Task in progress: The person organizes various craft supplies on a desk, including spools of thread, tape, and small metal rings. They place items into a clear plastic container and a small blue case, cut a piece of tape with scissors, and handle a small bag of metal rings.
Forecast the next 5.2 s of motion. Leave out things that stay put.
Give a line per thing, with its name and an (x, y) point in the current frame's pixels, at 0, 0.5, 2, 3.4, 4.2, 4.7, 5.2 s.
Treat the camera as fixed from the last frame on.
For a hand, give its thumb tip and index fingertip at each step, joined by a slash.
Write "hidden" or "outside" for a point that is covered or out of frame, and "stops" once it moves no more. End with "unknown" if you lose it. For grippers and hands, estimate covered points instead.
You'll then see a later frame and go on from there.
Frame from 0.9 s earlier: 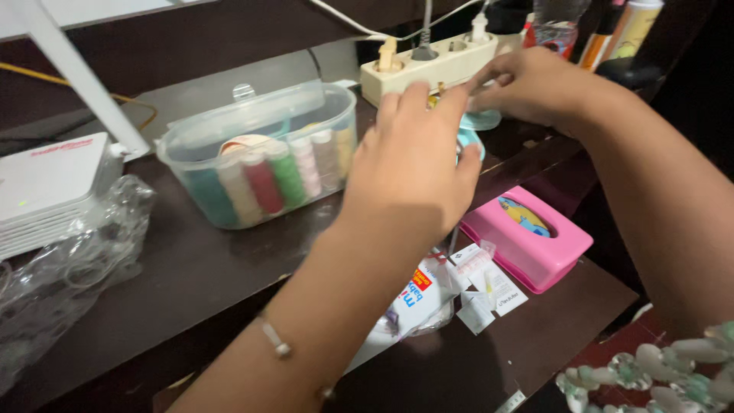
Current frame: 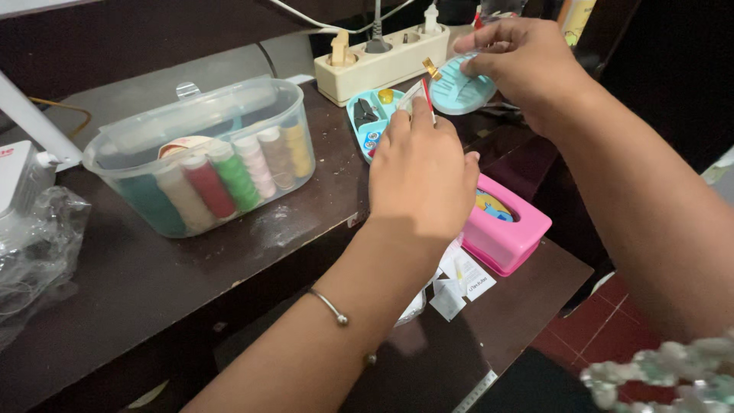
round light-blue needle case: (461, 85) (474, 73) (328, 79) (430, 147) (414, 162) (404, 175) (400, 176)
white and red folded paper packet: (416, 100) (432, 92) (272, 69) (414, 89) (392, 101) (388, 114) (390, 122)
left hand: (474, 160)/(437, 131) (446, 134)/(444, 118) (261, 69)/(242, 29) (408, 119)/(382, 74) (375, 128)/(358, 73) (380, 108)/(349, 93) (355, 85)/(341, 92)
right hand: (464, 68)/(460, 49) (481, 55)/(480, 37) (295, 5)/(273, 40) (418, 75)/(392, 100) (395, 93)/(370, 102) (388, 96)/(362, 124) (397, 107)/(368, 129)

